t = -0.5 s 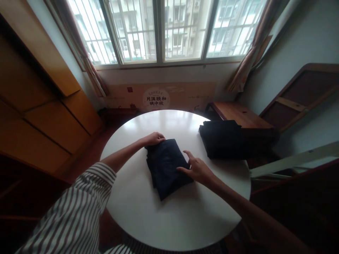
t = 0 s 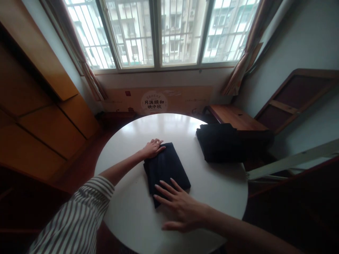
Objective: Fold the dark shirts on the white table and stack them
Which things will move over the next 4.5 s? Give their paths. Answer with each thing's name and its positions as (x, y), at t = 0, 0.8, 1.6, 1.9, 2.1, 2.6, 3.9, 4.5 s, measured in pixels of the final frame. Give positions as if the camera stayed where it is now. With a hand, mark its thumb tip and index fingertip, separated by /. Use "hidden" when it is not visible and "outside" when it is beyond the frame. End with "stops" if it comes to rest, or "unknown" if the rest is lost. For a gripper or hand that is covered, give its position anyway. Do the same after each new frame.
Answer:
folded dark navy shirt: (167, 171) (201, 152) (224, 141) stops
left hand: (164, 148)/(163, 142) (192, 130)/(188, 130) (234, 151)/(230, 136) (235, 167)/(236, 153) (207, 178)/(213, 170) (160, 150)/(159, 154) (165, 167)/(165, 147) (165, 167)/(165, 147)
right hand: (166, 224)/(155, 194) (208, 141)/(208, 133) (205, 132)/(203, 125) (200, 126)/(200, 122) (195, 127)/(192, 124) (185, 153)/(183, 157) (173, 169)/(175, 149) (173, 169)/(175, 149)

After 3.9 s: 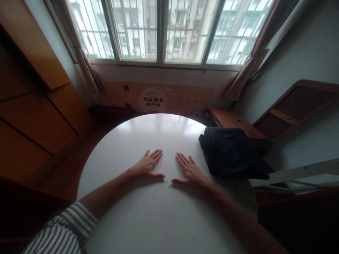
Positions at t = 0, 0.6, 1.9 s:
left hand: (164, 178)/(164, 153) (164, 177)/(164, 154) (160, 160)/(160, 162)
right hand: (173, 181)/(175, 156) (173, 181)/(175, 156) (182, 161)/(182, 163)

